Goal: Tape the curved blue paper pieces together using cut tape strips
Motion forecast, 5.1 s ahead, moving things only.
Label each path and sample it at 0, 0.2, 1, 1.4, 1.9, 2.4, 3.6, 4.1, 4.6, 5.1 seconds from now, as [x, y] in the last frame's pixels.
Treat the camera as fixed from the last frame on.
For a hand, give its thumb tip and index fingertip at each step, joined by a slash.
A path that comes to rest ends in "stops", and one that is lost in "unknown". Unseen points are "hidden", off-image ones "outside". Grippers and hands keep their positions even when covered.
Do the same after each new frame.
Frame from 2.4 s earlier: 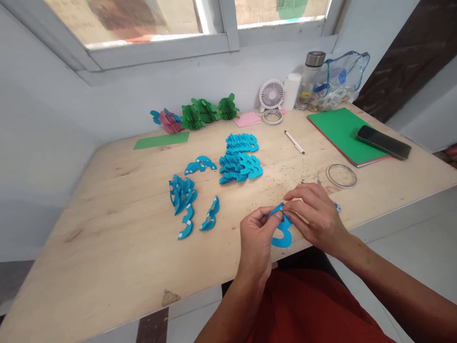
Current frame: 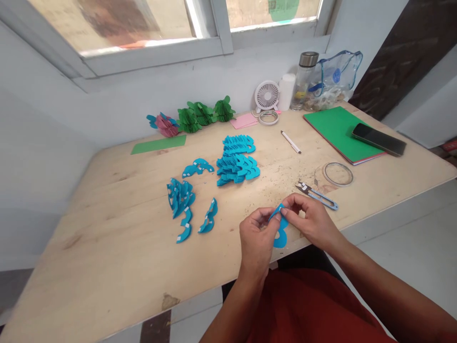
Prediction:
curved blue paper piece: [281, 226] [280, 226] [290, 230] [275, 226] [274, 224] [275, 224] [300, 201] [304, 195] [304, 194] [302, 199]
left hand: [283, 215]/[282, 212] [275, 211]/[282, 214] [290, 213]/[285, 220] [278, 211]/[273, 210] [276, 210]/[272, 209] [277, 210]/[273, 209] [301, 195]/[302, 188] [303, 191]/[306, 189] [302, 189]/[305, 190] [302, 192]/[300, 195]
right hand: [282, 210]/[283, 214] [282, 210]/[284, 214] [295, 201]/[292, 210] [312, 187]/[309, 188] [310, 188]/[307, 189] [308, 188]/[306, 189] [310, 188]/[307, 190] [310, 188]/[307, 191] [311, 188]/[307, 190] [307, 191]/[305, 195]

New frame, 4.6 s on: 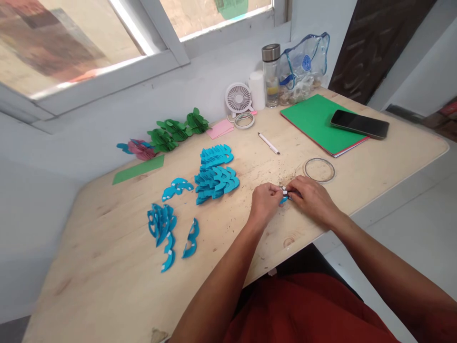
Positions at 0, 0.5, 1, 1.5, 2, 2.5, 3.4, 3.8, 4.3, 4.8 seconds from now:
curved blue paper piece: [283, 200] [278, 210] [266, 220] [270, 223] [266, 223] [254, 243] [250, 249] [259, 249] [250, 250] [231, 241]
small white tape strip: [284, 191] [278, 200] [267, 207] [269, 208] [274, 201] [263, 200] [250, 208] [261, 204] [265, 191] hidden
left hand: [281, 195]/[284, 196] [276, 202]/[275, 205] [265, 209]/[264, 212] [270, 212]/[268, 216] [267, 210]/[263, 214] [256, 216]/[261, 217] [258, 225]/[262, 217] [267, 223]/[269, 219] [246, 213]/[255, 215] [223, 212]/[232, 216]
right hand: [292, 192]/[288, 194] [283, 199]/[282, 203] [275, 205]/[273, 208] [275, 208]/[277, 213] [277, 200]/[277, 203] [266, 212]/[266, 203] [254, 226]/[253, 210] [264, 223]/[263, 207] [266, 214]/[267, 194] [246, 243]/[228, 225]

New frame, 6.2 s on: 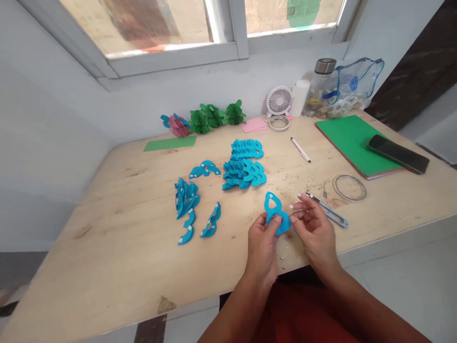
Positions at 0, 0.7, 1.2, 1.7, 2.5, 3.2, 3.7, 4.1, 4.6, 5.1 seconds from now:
curved blue paper piece: [276, 213] [268, 212] [274, 211] [274, 211] [268, 212] [282, 212] [279, 220] [280, 227] [209, 224] [212, 209]
curved blue paper piece: [212, 221] [212, 221] [212, 221] [212, 221] [212, 221] [212, 221] [212, 221] [212, 221] [212, 221] [224, 217]
small white tape strip: [299, 195] [289, 197] [290, 196] [289, 197] [280, 202] [294, 196] [293, 198] [284, 200] [286, 200] [291, 201]
small white tape strip: [291, 207] [278, 215] [277, 215] [277, 216] [271, 218] [277, 221] [282, 223] hidden hidden hidden
left hand: [284, 215]/[279, 211] [276, 215]/[275, 214] [280, 217]/[279, 210] [277, 218]/[276, 207] [270, 220]/[262, 203] [284, 225]/[276, 210] [283, 224]/[283, 228] [283, 239]/[283, 247] [207, 232]/[203, 223] [223, 231]/[220, 212]
right hand: [291, 217]/[298, 198] [284, 219]/[288, 198] [285, 219]/[288, 198] [287, 222]/[287, 199] [282, 228]/[277, 204] [288, 217]/[292, 199] [289, 218]/[291, 200] [279, 223]/[283, 202] [284, 220]/[286, 204] [291, 221]/[292, 205]

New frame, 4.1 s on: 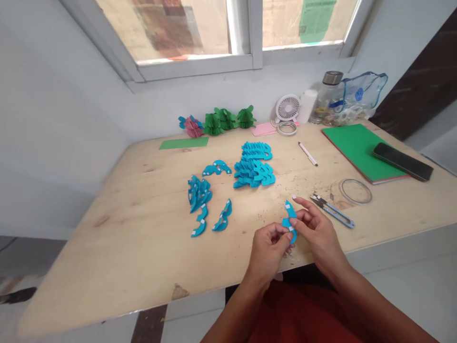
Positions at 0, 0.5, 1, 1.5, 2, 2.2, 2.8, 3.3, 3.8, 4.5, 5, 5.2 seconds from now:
curved blue paper piece: [290, 222] [222, 218] [224, 204] [206, 206] hidden hidden hidden hidden hidden hidden hidden hidden
curved blue paper piece: hidden hidden hidden hidden hidden hidden [249, 175] [291, 207] [285, 225] [286, 229] stops
curved blue paper piece: [224, 216] [224, 216] [234, 213] [212, 210] [211, 209] [207, 206] stops
curved blue paper piece: [201, 221] [201, 221] [199, 221] [179, 222] [178, 218] [184, 213] stops
pile of taped blue paper pieces: [199, 192] [199, 192] [199, 192] [194, 188] [189, 185] stops
small white tape strip: [294, 197] [296, 198] [300, 199] [299, 199] [296, 199] [293, 199] [300, 197] [301, 191] [292, 200] [290, 215] [289, 217] [288, 218]
left hand: [293, 233]/[293, 240] [220, 225]/[215, 217] [234, 226]/[231, 208] [215, 213]/[209, 198] [218, 200]/[219, 193] [248, 186]/[250, 183] [262, 180]/[264, 185] [283, 225]/[291, 225] [285, 217]/[285, 217] [287, 219]/[290, 216] [288, 220]/[294, 216] [287, 221]/[295, 218]
right hand: [290, 217]/[293, 199] [294, 215]/[295, 201] [300, 216]/[300, 203] [300, 216]/[299, 203] [296, 214]/[294, 203] [294, 215]/[293, 204] [301, 213]/[299, 201] [294, 204]/[297, 193] [286, 224]/[290, 202] [295, 216]/[291, 221] stops

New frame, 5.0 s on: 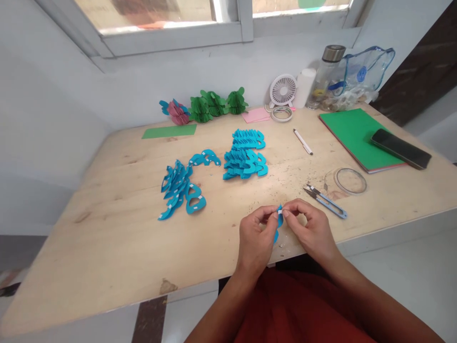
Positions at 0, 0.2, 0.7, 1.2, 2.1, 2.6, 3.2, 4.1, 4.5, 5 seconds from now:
curved blue paper piece: [278, 222] [278, 226] [277, 230] [276, 229] [277, 228] [288, 214] [285, 214] [278, 210] stops
small white tape strip: [280, 212] [279, 212] [279, 213] [277, 213] [277, 210] [289, 209] [288, 199] [275, 195] [269, 195] [275, 195]
left hand: [278, 215]/[285, 211] [278, 215]/[286, 212] [278, 217]/[283, 211] [275, 216]/[280, 215] [278, 213]/[280, 213] [291, 221]/[283, 210] [287, 216]/[287, 219] [280, 212]/[281, 211] stops
right hand: [285, 211]/[283, 218] [285, 211]/[282, 218] [285, 214]/[282, 220] [283, 216]/[278, 222] [286, 209]/[279, 214] [292, 205]/[291, 215] [320, 188]/[314, 187] [318, 186]/[320, 190] [283, 210]/[285, 214] [281, 212]/[283, 214]

